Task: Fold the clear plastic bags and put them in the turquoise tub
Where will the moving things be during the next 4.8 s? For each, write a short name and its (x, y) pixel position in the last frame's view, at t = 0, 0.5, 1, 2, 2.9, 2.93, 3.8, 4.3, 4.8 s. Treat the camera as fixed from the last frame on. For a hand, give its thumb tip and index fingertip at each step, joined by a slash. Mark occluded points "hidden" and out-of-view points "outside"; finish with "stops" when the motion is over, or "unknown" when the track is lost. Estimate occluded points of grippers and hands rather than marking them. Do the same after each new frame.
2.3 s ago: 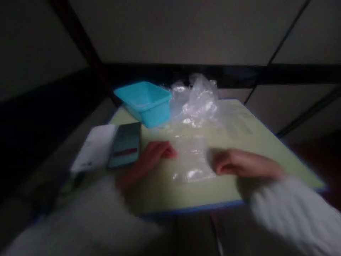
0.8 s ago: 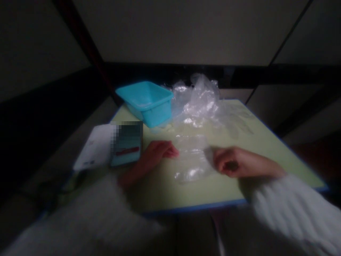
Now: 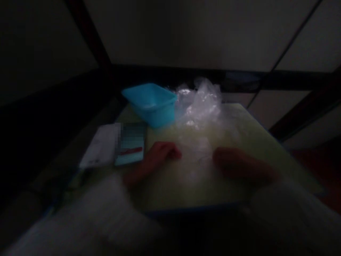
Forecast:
small folded clear plastic bag: (196, 160) (194, 160) (192, 158) (192, 146) (190, 146) (190, 146) (187, 143) (195, 147) (194, 146)
left hand: (177, 144)/(180, 154) (176, 144)/(178, 154) (173, 143)/(176, 153) (173, 143)/(170, 144) (173, 145)/(170, 143) (173, 145)/(170, 143) (213, 158)/(206, 139) (205, 157)/(194, 139) (198, 156)/(188, 138)
right hand: (220, 171)/(218, 173) (217, 167)/(208, 163) (217, 164)/(206, 161) (210, 146)/(213, 138) (196, 159)/(198, 138) (196, 159)/(198, 139) (199, 158)/(195, 140) (197, 160)/(197, 140) (196, 159)/(197, 139)

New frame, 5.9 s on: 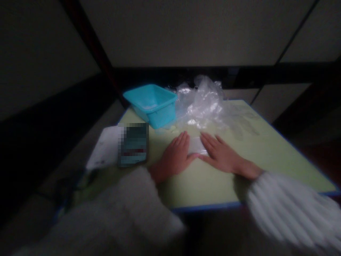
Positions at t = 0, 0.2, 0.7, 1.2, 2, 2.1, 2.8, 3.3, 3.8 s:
left hand: (198, 155)/(189, 138) (198, 155)/(189, 137) (194, 156)/(188, 134) (181, 146)/(188, 131) (198, 165)/(207, 150) unknown
right hand: (198, 159)/(199, 138) (199, 157)/(199, 138) (214, 139)/(208, 132) (214, 143)/(209, 140) (219, 149)/(211, 154) (219, 149)/(211, 154) (221, 148)/(211, 153) (219, 151)/(210, 156) (220, 152)/(210, 157)

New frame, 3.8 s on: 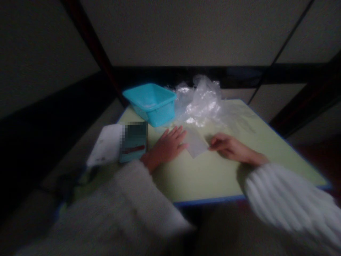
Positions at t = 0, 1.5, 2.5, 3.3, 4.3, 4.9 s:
left hand: (186, 146)/(187, 133) (188, 167)/(191, 147) (184, 155)/(192, 149) (183, 144)/(183, 130) (183, 140)/(187, 132) (188, 145)/(193, 135)
right hand: (218, 149)/(209, 154) (208, 152)/(202, 152) (206, 154)/(201, 153) (201, 135)/(203, 130) (189, 151)/(190, 135) (189, 152)/(189, 134)

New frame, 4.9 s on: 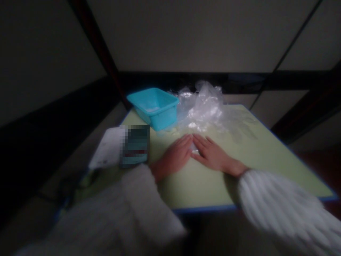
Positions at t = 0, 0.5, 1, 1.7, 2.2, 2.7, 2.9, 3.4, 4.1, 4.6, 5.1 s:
small folded clear plastic bag: (193, 146) (194, 147) (194, 147) (193, 145) (193, 144) (196, 145) (196, 146) (195, 144) (198, 138) (197, 140) (204, 134)
left hand: (190, 150)/(194, 139) (190, 151)/(193, 140) (190, 152)/(193, 141) (191, 152)/(194, 142) (191, 154)/(194, 141) (200, 161)/(198, 143) (200, 162)/(197, 143) (196, 161)/(196, 143) (188, 140)/(190, 138) (159, 119)/(159, 114) (152, 127)/(154, 128)
right hand: (190, 156)/(191, 138) (191, 156)/(191, 139) (191, 157)/(190, 139) (190, 158)/(191, 140) (192, 160)/(193, 139) (192, 163)/(193, 141) (192, 163)/(193, 141) (203, 151)/(199, 150) (204, 138)/(209, 142) (204, 139)/(210, 144) (213, 133)/(216, 136)

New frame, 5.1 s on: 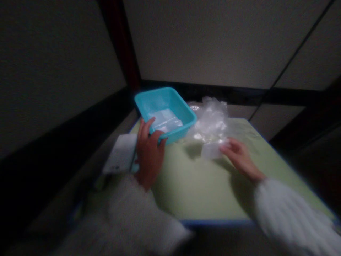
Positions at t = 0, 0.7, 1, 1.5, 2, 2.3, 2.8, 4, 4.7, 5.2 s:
small folded clear plastic bag: (214, 149) (192, 129) (187, 135) (188, 136) (162, 116) stops
turquoise plastic tub: (165, 115) (198, 138) (199, 139) (199, 139) (187, 135) (159, 113) (155, 105) (155, 115) (160, 114) (160, 115)
pile of crumpled clear plastic bags: (210, 120) (210, 120) (210, 120) (210, 120) (210, 120) (207, 122) (199, 123) (200, 133) stops
left hand: (163, 138)/(165, 138) (182, 168)/(189, 171) (183, 168)/(190, 171) (183, 168)/(190, 171) (174, 167)/(178, 169) (155, 140)/(155, 141) (157, 119)/(155, 118) (159, 124)/(156, 118) (165, 122)/(165, 120) (170, 124)/(168, 118)
right hand: (220, 148)/(223, 150) (199, 119)/(203, 121) (195, 129)/(194, 135) (198, 139)/(197, 142) unknown

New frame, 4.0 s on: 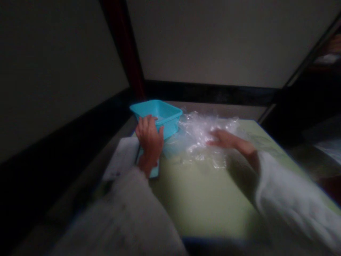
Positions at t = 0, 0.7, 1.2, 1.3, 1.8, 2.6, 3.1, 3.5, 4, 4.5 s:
large clear plastic bag: hidden hidden hidden hidden (220, 143) (229, 141) (227, 145) (223, 148) (220, 150) (215, 158)
pile of crumpled clear plastic bags: (205, 136) (206, 135) (208, 135) (208, 135) (214, 126) stops
left hand: (162, 127)/(159, 120) (168, 125)/(169, 123) (173, 127)/(171, 120) (174, 127)/(172, 119) (189, 146)/(194, 138) (195, 155)/(201, 150) (195, 157)/(206, 145) (196, 154)/(202, 152) (194, 152)/(198, 151) (189, 142)/(186, 136)
right hand: (207, 143)/(206, 136) (209, 142)/(208, 137) (212, 140)/(210, 134) (212, 138)/(210, 132) (224, 138)/(219, 128) (218, 168)/(211, 160) (214, 180)/(206, 172) (215, 189)/(206, 184) (223, 178)/(214, 175) (235, 148)/(237, 140)

